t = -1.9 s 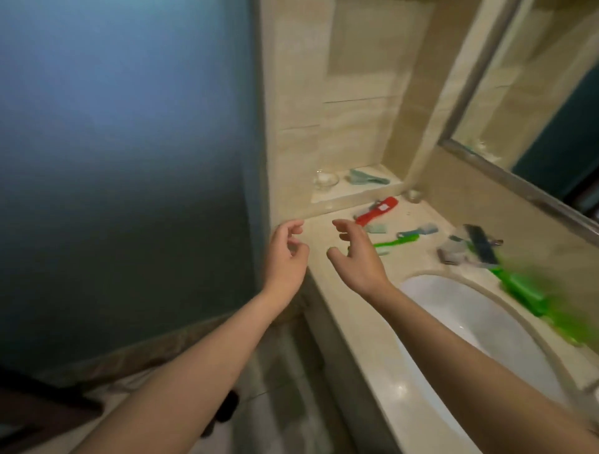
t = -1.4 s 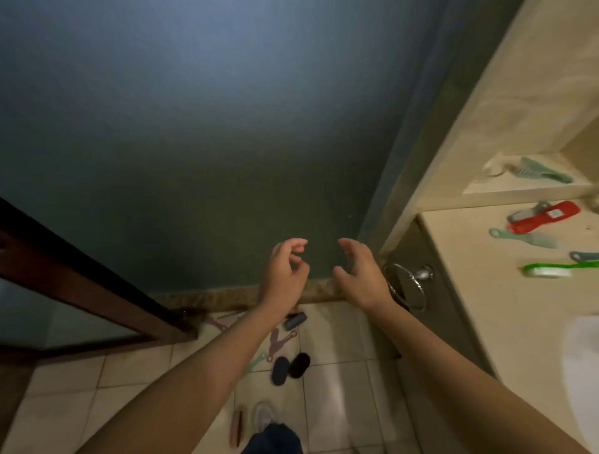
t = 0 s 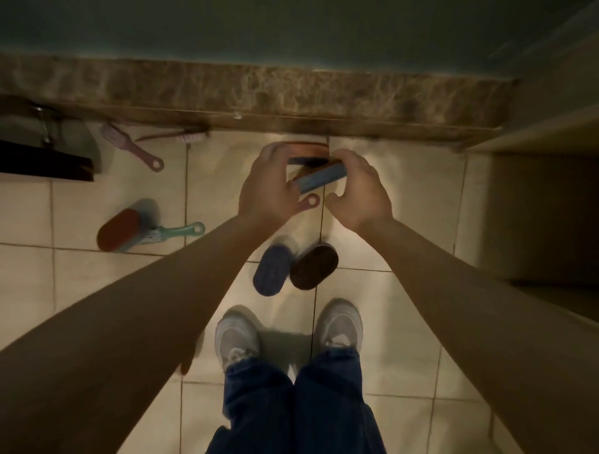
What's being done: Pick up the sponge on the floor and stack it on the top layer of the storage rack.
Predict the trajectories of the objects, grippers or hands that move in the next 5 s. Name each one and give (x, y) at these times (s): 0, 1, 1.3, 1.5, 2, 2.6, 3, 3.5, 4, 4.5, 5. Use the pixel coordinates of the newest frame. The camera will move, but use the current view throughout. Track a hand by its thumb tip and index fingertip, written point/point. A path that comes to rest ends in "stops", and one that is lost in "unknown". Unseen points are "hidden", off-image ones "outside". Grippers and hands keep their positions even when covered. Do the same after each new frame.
pink oval sponge with brown pad: (307, 153) (293, 198) (337, 210) hidden hidden hidden hidden hidden hidden hidden hidden
blue oval sponge with brown pad: (320, 176) (334, 207) (465, 243) hidden hidden hidden hidden hidden hidden hidden hidden
left hand: (303, 185)/(299, 151) (296, 218)/(276, 213) (330, 252)/(269, 227) unknown
right hand: (327, 194)/(332, 153) (319, 214)/(345, 217) (451, 206)/(461, 218) unknown

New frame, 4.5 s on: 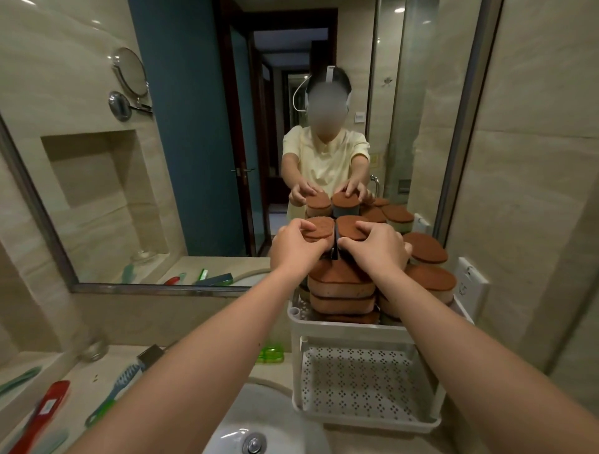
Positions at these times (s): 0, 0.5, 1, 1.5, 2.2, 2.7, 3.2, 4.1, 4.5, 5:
blue oval sponge with brown pad: (352, 231) (349, 231) (349, 247) hidden hidden hidden hidden hidden hidden hidden
left hand: (331, 238)/(317, 228) (314, 237)/(310, 226) (217, 275)/(216, 266) outside unknown
right hand: (337, 233)/(357, 220) (343, 233)/(352, 218) (249, 269)/(248, 240) outside unknown

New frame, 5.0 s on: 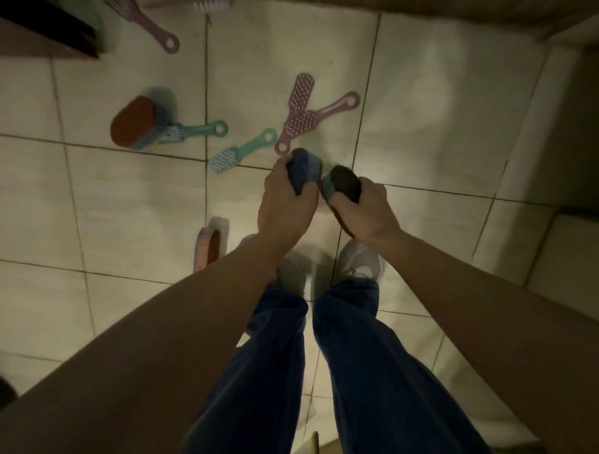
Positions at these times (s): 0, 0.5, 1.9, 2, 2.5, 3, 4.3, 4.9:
blue oval sponge with brown pad: (303, 171) (284, 118) hidden hidden hidden hidden hidden hidden
blue oval sponge with dark and brown pads: (343, 190) (399, 143) hidden hidden hidden hidden hidden hidden
left hand: (312, 182)/(294, 155) (228, 97)/(256, 94) unknown
right hand: (327, 191)/(343, 191) (458, 101)/(428, 113) unknown

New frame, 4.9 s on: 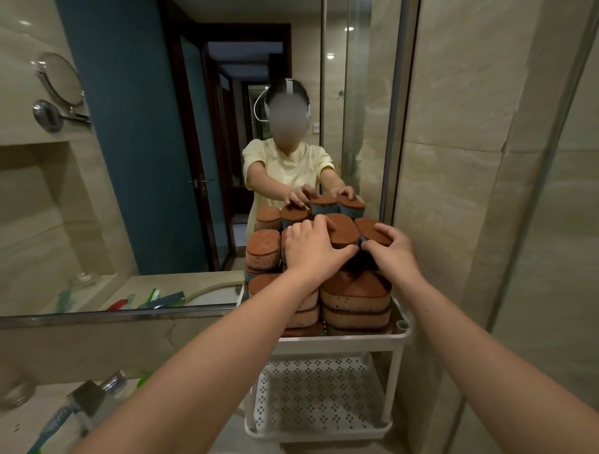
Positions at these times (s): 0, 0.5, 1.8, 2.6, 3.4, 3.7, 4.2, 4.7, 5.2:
left hand: (358, 243)/(326, 225) (349, 253)/(319, 232) outside unknown
right hand: (362, 240)/(374, 221) (354, 248)/(365, 228) outside unknown

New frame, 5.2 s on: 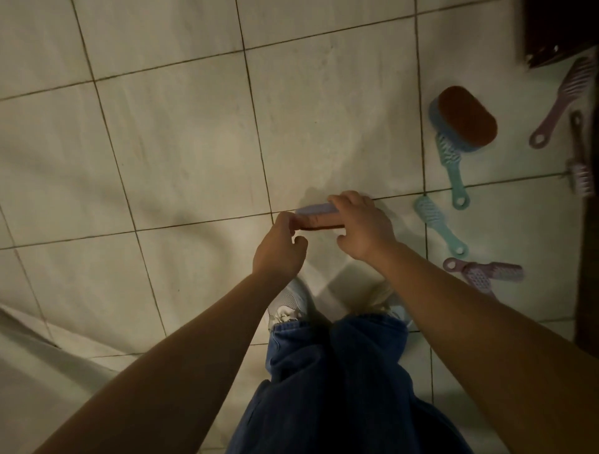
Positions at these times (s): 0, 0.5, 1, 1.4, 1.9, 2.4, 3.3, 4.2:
pink oval sponge with brown pad: (319, 218) (366, 162) (406, 134) (397, 139) (519, 132) hidden hidden hidden
blue oval sponge with brown pad: (463, 119) (463, 119) (453, 114) (454, 119) outside hidden hidden hidden
left hand: (298, 237)/(301, 222) (364, 167)/(346, 163) (398, 138)/(382, 124) (381, 145)/(378, 124) (473, 157)/(462, 68) unknown
right hand: (341, 234)/(330, 197) (385, 165)/(381, 160) (444, 132)/(475, 90) (444, 138)/(479, 90) outside unknown

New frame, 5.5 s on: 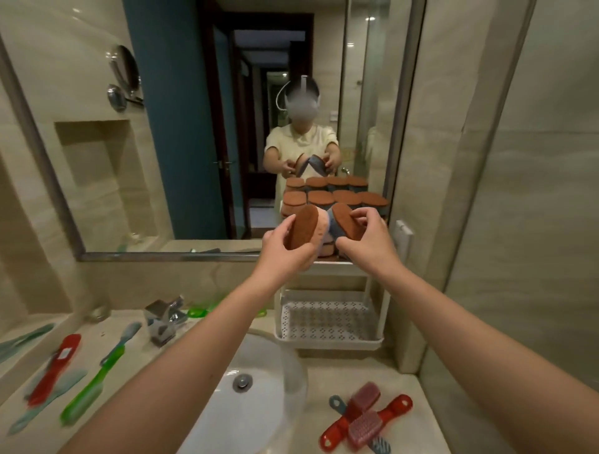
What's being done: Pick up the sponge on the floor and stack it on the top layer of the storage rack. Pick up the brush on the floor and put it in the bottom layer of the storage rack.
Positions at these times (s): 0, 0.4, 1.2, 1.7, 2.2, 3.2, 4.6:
pink oval sponge with brown pad: (307, 231) (318, 209) (319, 215) (309, 217) (309, 217) hidden hidden
blue oval sponge with brown pad: (345, 225) (355, 210) (352, 217) (365, 219) (365, 219) hidden hidden
left hand: (315, 243)/(296, 215) (314, 218)/(315, 189) (312, 219)/(316, 201) (288, 235)/(297, 214) (166, 360)/(174, 332) unknown
right hand: (335, 239)/(349, 214) (362, 222)/(355, 200) (362, 225)/(351, 207) (321, 233)/(313, 208) (208, 353)/(198, 323) unknown

